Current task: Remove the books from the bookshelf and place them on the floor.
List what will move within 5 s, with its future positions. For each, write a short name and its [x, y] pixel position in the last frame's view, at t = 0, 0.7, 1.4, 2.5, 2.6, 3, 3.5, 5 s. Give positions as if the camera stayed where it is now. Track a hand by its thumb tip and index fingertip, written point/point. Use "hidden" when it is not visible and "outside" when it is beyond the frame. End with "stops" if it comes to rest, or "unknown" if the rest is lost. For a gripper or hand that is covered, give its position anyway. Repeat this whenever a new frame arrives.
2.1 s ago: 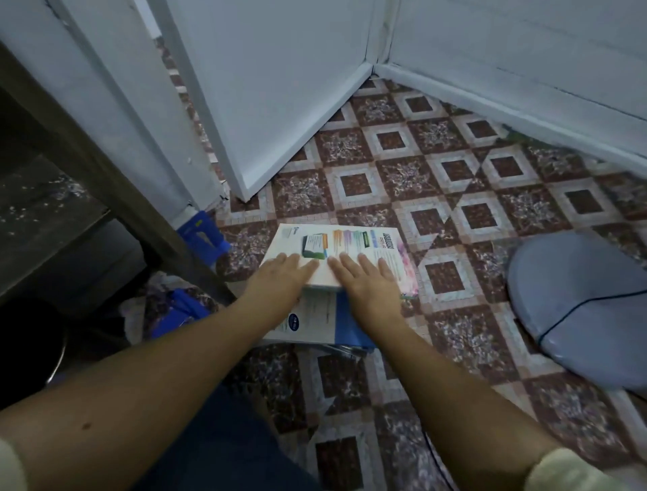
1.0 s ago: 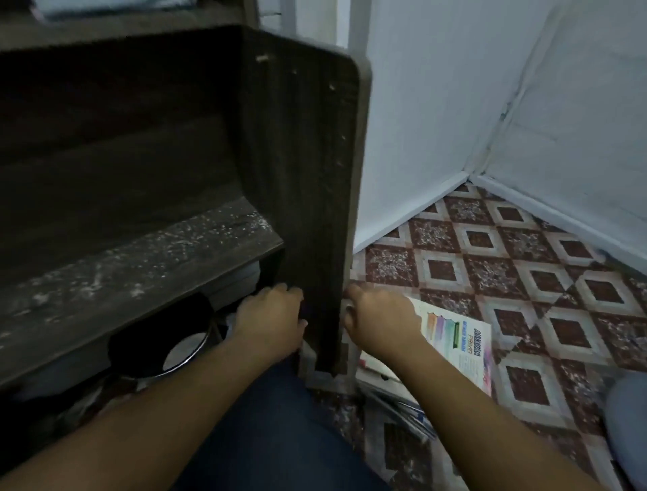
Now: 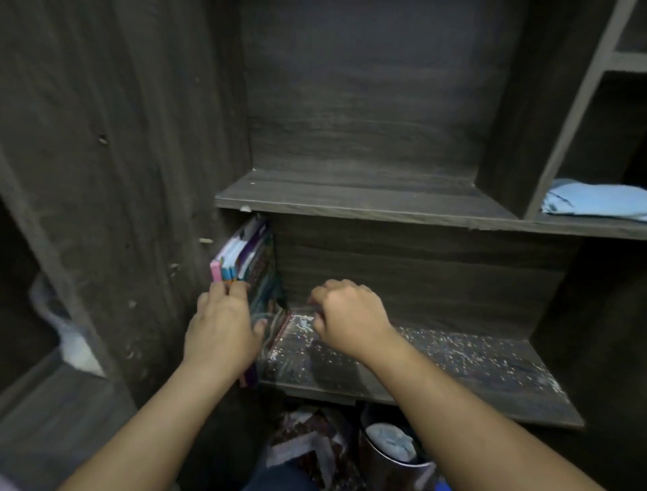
bunch of teal and purple-blue workbooks: [261, 289] [255, 294] [263, 298] [366, 315] [397, 338] [511, 417] outside outside
left hand: [266, 318]/[245, 282] [249, 311]/[217, 258] [255, 315]/[228, 266] [317, 321]/[314, 308] [339, 319]/[333, 308] [458, 360]/[450, 344] outside outside
right hand: [312, 311]/[309, 295] [268, 295]/[234, 249] [270, 297]/[252, 258] [385, 290]/[402, 256] [422, 295]/[429, 260] [511, 360]/[504, 342] outside outside

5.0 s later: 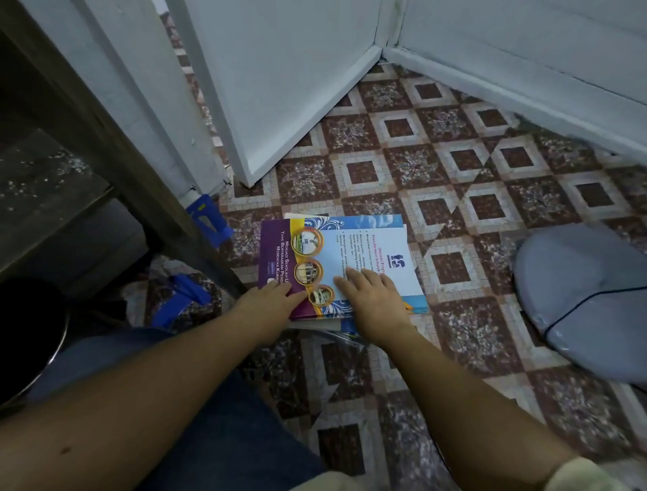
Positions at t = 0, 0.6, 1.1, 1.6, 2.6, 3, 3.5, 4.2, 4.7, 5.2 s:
bunch of teal and purple-blue workbooks: [339, 268] [330, 306] stops
bunch of pink and purple books: outside outside outside outside outside outside outside outside [283, 298] [345, 180]
left hand: [288, 313]/[307, 283] [223, 308]/[225, 278] outside unknown
right hand: [357, 310]/[338, 271] [307, 291]/[306, 275] outside unknown

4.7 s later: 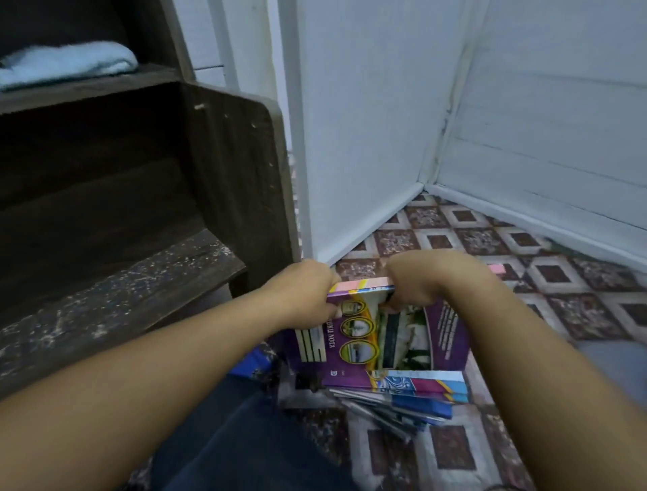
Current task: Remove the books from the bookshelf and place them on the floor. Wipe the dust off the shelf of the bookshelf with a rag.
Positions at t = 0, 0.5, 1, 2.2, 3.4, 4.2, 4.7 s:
bunch of pink and purple books: [376, 329] [408, 271] [402, 323] [383, 341] hidden hidden hidden
light blue rag: [66, 63] [66, 63] [66, 63] [66, 63] [50, 72] [9, 45] [40, 249]
left hand: [343, 309]/[335, 302] [366, 289]/[381, 269] [359, 362]/[381, 336] [240, 308]/[232, 306] outside outside outside
right hand: [385, 308]/[395, 302] [419, 296]/[394, 274] [409, 373]/[391, 336] [268, 302]/[279, 302] [50, 69]/[24, 13] [14, 39]/outside [50, 249]/[35, 208]

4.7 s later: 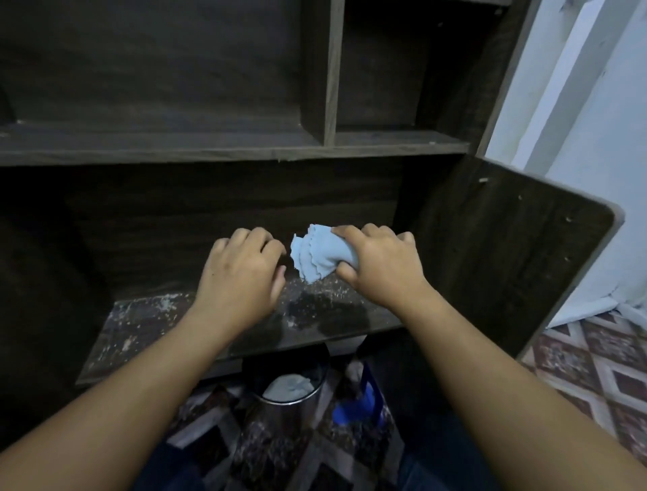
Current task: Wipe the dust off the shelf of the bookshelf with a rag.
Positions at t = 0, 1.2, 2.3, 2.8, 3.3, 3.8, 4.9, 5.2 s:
light blue rag: [323, 252] [304, 309] [314, 301] [311, 273] [309, 293] [318, 300] [315, 309] [306, 325]
shiny metal trash can: [288, 390] [288, 379] [294, 401] [299, 410] [302, 399] [303, 413] stops
left hand: [277, 271]/[274, 255] [308, 386]/[304, 370] [278, 415]/[284, 410] [284, 390]/[298, 384] [287, 383]/[298, 375] [279, 405]/[284, 411] [272, 406]/[282, 407] [262, 420]/[280, 406]
right hand: [339, 258]/[338, 222] [316, 314]/[310, 288] [322, 306]/[317, 280] [322, 281]/[323, 257] [322, 299]/[319, 277] [327, 307]/[323, 287] [322, 316]/[320, 297] [317, 334]/[307, 314]

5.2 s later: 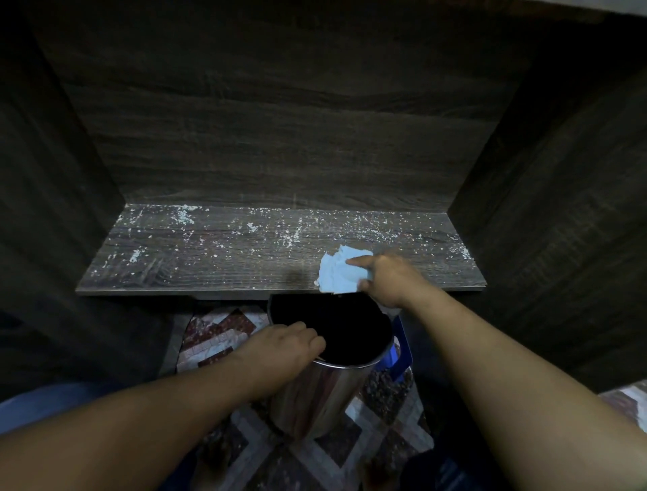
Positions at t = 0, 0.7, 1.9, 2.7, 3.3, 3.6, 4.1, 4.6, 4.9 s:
light blue rag: [344, 270] [355, 249] [349, 266] [356, 259] [392, 239] [390, 255] [347, 277] [441, 239] [448, 238]
shiny metal trash can: [327, 361] [329, 360] [326, 362] [352, 357] [340, 359] [332, 360] [338, 362] [365, 353] [370, 346]
left hand: [281, 370]/[304, 360] [287, 368]/[307, 359] [284, 376]/[309, 361] [322, 367]/[338, 352] [310, 360]/[325, 350] [299, 366]/[319, 352] [302, 366]/[323, 352] [342, 352]/[353, 340] [342, 359]/[353, 345]
right hand: [356, 283]/[346, 257] [363, 262]/[364, 235] [360, 279]/[357, 253] [371, 268]/[374, 247] [402, 250]/[408, 232] [388, 274]/[399, 248] [362, 294]/[349, 265] [445, 257]/[452, 232] [453, 262]/[464, 232]

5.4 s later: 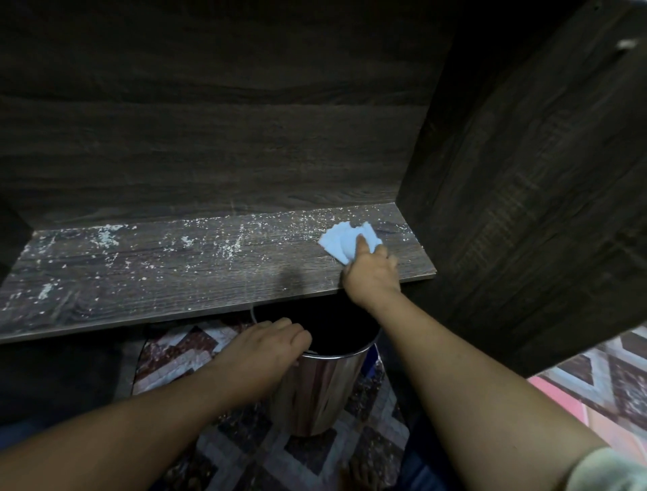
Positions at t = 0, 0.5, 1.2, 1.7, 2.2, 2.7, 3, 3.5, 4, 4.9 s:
light blue rag: [349, 242] [365, 230] [356, 219] [349, 238] [346, 233] [316, 261] [335, 250] [310, 291] [341, 248] [290, 289]
shiny metal trash can: [316, 359] [315, 360] [300, 365] [299, 367] [299, 369] [300, 371] [297, 374] [294, 382] [293, 384] [284, 389]
left hand: [287, 370]/[295, 357] [282, 371]/[292, 356] [261, 381]/[281, 360] [264, 377]/[279, 360] [264, 377]/[279, 360] [263, 381]/[277, 363] [260, 384]/[274, 367] [260, 389]/[271, 373] [255, 394]/[265, 377] [247, 394]/[257, 382]
right hand: [350, 265]/[364, 233] [367, 248]/[377, 222] [361, 237]/[363, 207] [362, 253]/[347, 231] [362, 249]/[347, 226] [334, 276]/[318, 251] [348, 265]/[337, 237] [329, 301]/[307, 276] [353, 263]/[346, 237] [308, 306]/[292, 277]

